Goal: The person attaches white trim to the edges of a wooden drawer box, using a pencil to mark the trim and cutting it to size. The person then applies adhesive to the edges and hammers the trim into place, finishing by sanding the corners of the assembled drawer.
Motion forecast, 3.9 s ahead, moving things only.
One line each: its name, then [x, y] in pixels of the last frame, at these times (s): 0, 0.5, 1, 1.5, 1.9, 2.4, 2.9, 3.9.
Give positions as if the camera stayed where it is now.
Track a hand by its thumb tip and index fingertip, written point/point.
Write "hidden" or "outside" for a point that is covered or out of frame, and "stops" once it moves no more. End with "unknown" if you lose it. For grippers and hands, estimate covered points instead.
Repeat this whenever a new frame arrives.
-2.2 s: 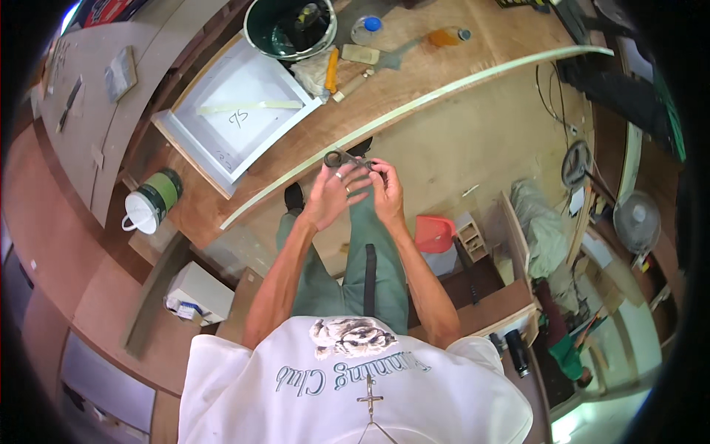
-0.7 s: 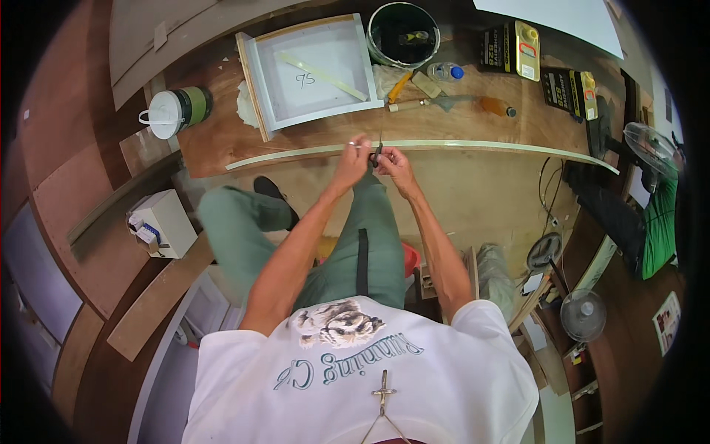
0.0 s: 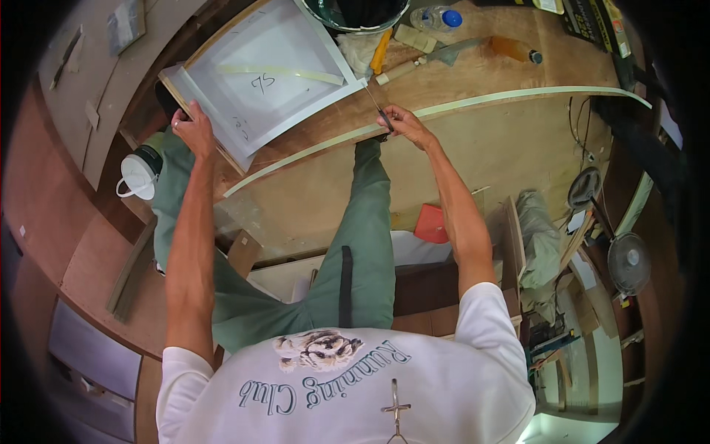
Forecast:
black-handled scissors: [380, 112] [373, 109] [375, 112] [404, 82] [417, 55] [402, 52] [381, 49] [381, 49]
open dark green bucket: [355, 11] [355, 11] [355, 11] [355, 11] [355, 11] [355, 11] outside outside
left hand: [197, 101]/[183, 111] [193, 101]/[178, 112] [194, 104]/[180, 112] [193, 105]/[184, 112] [199, 101]/[188, 106] [200, 103]/[192, 105] [207, 99]/[200, 101] [213, 107]/[201, 98]
right hand: [379, 120]/[381, 120] [366, 117]/[373, 114] [364, 118]/[376, 118] [392, 90]/[409, 93] [418, 63]/[428, 60] [398, 22]/[389, 31] [400, 11]/[392, 12] [329, 49]/[338, 39]

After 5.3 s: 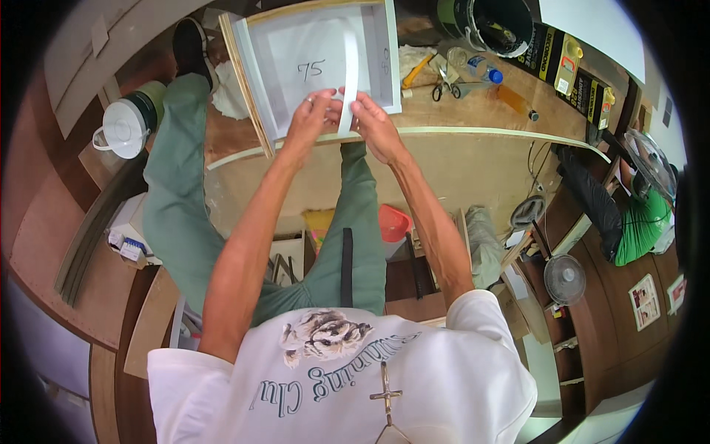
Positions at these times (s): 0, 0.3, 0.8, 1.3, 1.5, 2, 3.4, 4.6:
short white trim strip: [351, 75] [351, 82] [346, 79] [323, 21] [318, 19] [314, 11] [320, 5] [322, 6]
left hand: [327, 94]/[336, 96] [310, 93]/[324, 95] [307, 88]/[308, 85] [270, 53]/[258, 49] [275, 36]/[272, 37] [265, 27]/[263, 29] [245, 30]/[251, 15] [245, 27]/[249, 17]
right hand: [350, 107]/[337, 99] [352, 91]/[340, 76] [356, 72]/[366, 57] [302, 17]/[307, 20] [287, 18]/[294, 21] [283, 11]/[286, 12] [278, 12]/[281, 6] [280, 11]/[280, 10]

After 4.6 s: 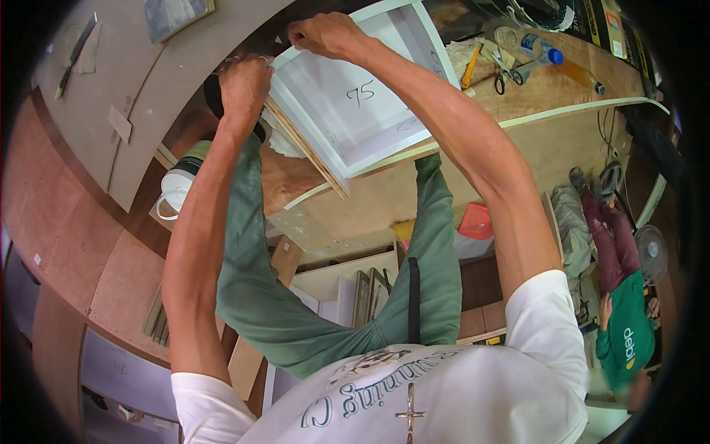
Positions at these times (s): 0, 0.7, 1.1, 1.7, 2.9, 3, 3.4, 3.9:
short white trim strip: [342, 21] [347, 22] [346, 20] [346, 21] [352, 26] [342, 26] [320, 37] [331, 37]
left hand: [270, 70]/[269, 58] [271, 69]/[267, 62] [268, 67]/[266, 63] [274, 74]/[267, 63] [292, 65]/[287, 53] [292, 68]/[286, 55] [309, 82]/[296, 47] [235, 242]/[211, 222]
right hand: [299, 43]/[299, 41] [298, 43]/[299, 42] [295, 41]/[293, 42] [301, 43]/[288, 38] [331, 27]/[331, 22] [331, 29]/[332, 21] [372, 15]/outside [438, 51]/[429, 28]

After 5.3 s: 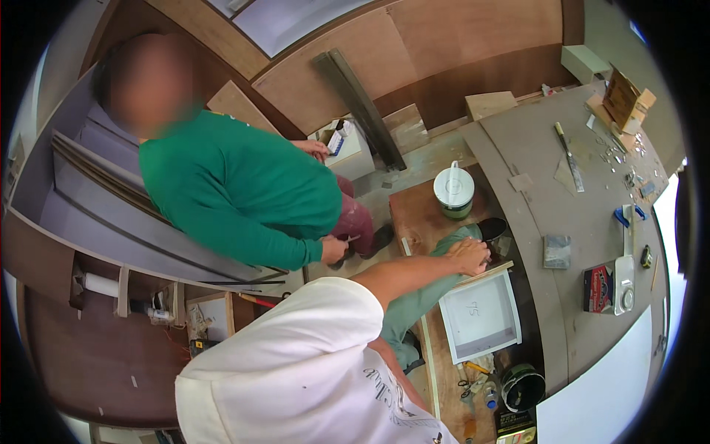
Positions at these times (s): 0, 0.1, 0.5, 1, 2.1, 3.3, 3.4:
left hand: [482, 267]/[483, 261] [482, 268]/[483, 261] [470, 252]/[472, 243] [269, 235]/[264, 230] [368, 254]/[377, 244] [341, 331]/[368, 325] [339, 331]/[367, 324]
right hand: [345, 320]/[335, 314] [348, 320]/[338, 315] [438, 331]/[437, 326] [433, 337]/[441, 325] [379, 303]/[390, 294] [360, 374]/[364, 372] [360, 376]/[364, 374]

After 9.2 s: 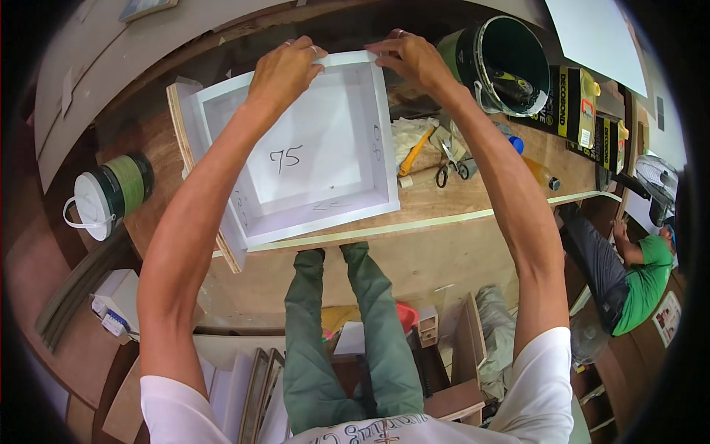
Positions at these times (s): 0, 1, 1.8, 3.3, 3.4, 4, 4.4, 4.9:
black-handled scissors: [450, 166] [450, 166] [450, 166] [444, 181] [441, 181] [409, 123] [394, 98] [391, 90]
left hand: [317, 68]/[319, 55] [315, 71]/[320, 55] [358, 64]/[355, 50] [207, 142]/[175, 125] [206, 143]/[180, 126] [204, 146]/[186, 132] stops
right hand: [378, 59]/[371, 46] [365, 56]/[367, 51] [375, 56]/[378, 49] [443, 187]/[451, 182] [440, 191]/[449, 184] [408, 131]/[403, 141] [388, 101]/[388, 113] [385, 96]/[389, 104]

